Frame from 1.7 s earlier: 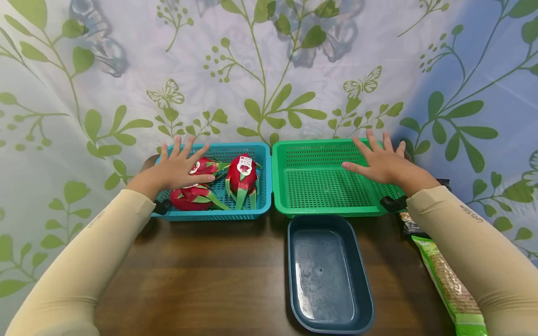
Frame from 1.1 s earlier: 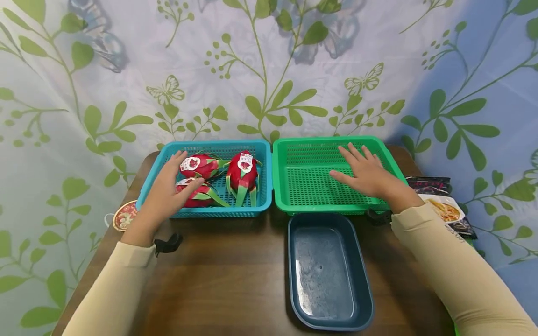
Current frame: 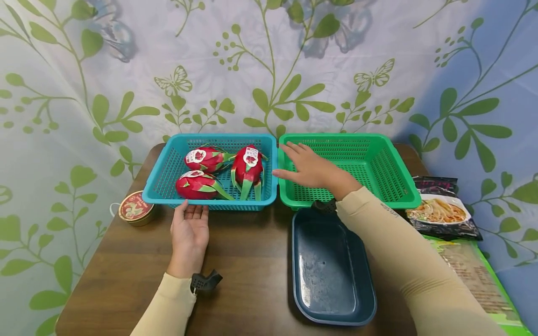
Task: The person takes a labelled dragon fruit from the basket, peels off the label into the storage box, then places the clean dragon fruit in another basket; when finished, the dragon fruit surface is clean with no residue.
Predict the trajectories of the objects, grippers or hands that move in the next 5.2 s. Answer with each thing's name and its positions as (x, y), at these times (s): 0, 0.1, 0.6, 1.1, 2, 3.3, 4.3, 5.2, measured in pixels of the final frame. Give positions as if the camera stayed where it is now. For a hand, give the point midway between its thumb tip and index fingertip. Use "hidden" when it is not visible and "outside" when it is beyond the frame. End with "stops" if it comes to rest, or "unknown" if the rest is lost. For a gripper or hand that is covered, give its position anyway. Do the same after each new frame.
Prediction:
red dragon fruit: (198, 186) (198, 186) (198, 186) (196, 184) (194, 185) (196, 182) (205, 178) (236, 237)
white and red fruit label: (193, 174) (193, 174) (193, 174) (193, 174) (190, 175) (188, 171) (195, 164) (224, 227)
right hand: (281, 158) (269, 159) (216, 177) (206, 183) (202, 183) (203, 174) (218, 171) (251, 226)

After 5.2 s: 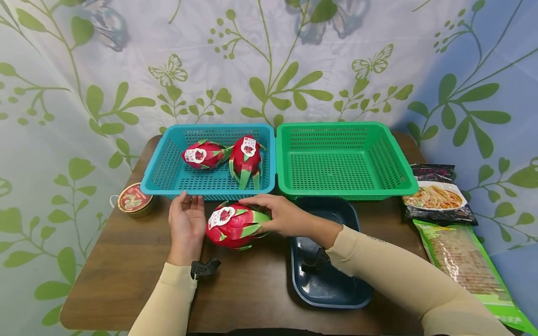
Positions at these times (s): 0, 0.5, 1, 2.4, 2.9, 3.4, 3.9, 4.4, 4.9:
red dragon fruit: (233, 226) (232, 228) (231, 227) (231, 232) (236, 230) (236, 231) (234, 218) (261, 157) (309, 138)
white and red fruit label: (221, 217) (220, 219) (220, 218) (225, 232) (310, 232) (318, 237) stops
left hand: (185, 192) (186, 192) (186, 191) (239, 228) (240, 227) (240, 228) (240, 215) (269, 150) (317, 129)
right hand: (249, 216) (245, 218) (245, 223) (239, 228) (324, 228) (343, 217) (395, 196) (389, 190) (385, 191)

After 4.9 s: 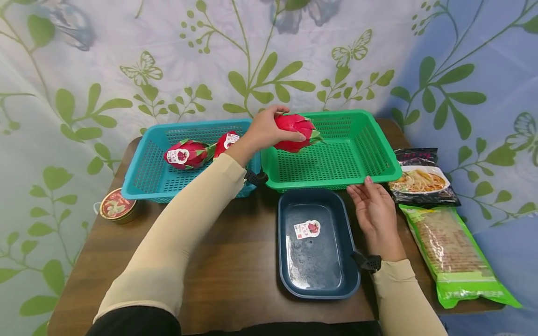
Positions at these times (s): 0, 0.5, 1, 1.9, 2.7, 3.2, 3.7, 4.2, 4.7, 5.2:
red dragon fruit: (293, 132) (294, 142) (298, 149) (294, 148) stops
left hand: (299, 122) (303, 135) (306, 145) (278, 132) (136, 195) (167, 192) stops

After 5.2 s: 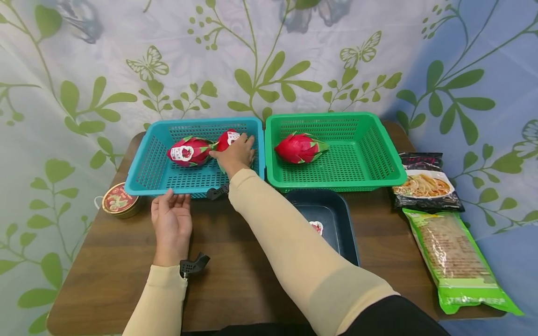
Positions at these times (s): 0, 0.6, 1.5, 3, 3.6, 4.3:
red dragon fruit: (230, 147) (226, 147) (222, 149) (220, 240) (214, 235) (223, 226)
white and red fruit label: (233, 137) (226, 140) (220, 141) (219, 230) (213, 227) (222, 218)
left hand: (170, 191) (170, 191) (171, 192) (172, 190) (171, 187) (227, 217)
right hand: (231, 141) (228, 140) (221, 145) (221, 240) (216, 236) (232, 226)

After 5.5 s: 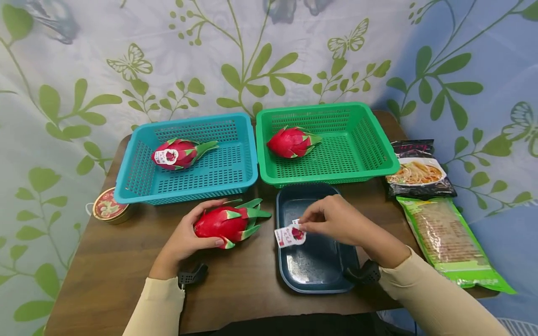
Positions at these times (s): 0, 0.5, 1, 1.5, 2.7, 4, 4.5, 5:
red dragon fruit: (224, 225) (225, 225) (224, 226) (224, 226) (305, 155) (312, 157) stops
white and red fruit label: (290, 235) (304, 252) stops
left hand: (224, 220) (225, 219) (226, 221) (225, 221) (312, 146) (305, 150) (243, 199) (174, 189)
right hand: (301, 228) (325, 221) (361, 182) (362, 173) stops

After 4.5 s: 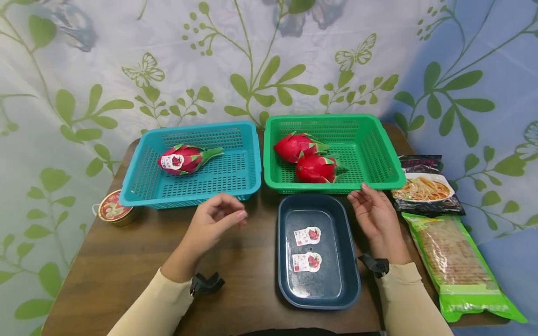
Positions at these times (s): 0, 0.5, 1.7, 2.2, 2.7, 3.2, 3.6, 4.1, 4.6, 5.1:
red dragon fruit: (182, 160) (182, 160) (182, 160) (182, 160) (178, 162) (177, 160) (177, 158) (165, 170) (186, 181) (183, 183)
left hand: (244, 207) (177, 194) (175, 198) (175, 200) (176, 201) (176, 199) (177, 199) (175, 201) (174, 197) (174, 197)
right hand: (368, 185) (369, 186) (334, 189) (201, 158) (186, 165) (183, 161) (181, 156) (188, 139) (185, 173) (186, 184)

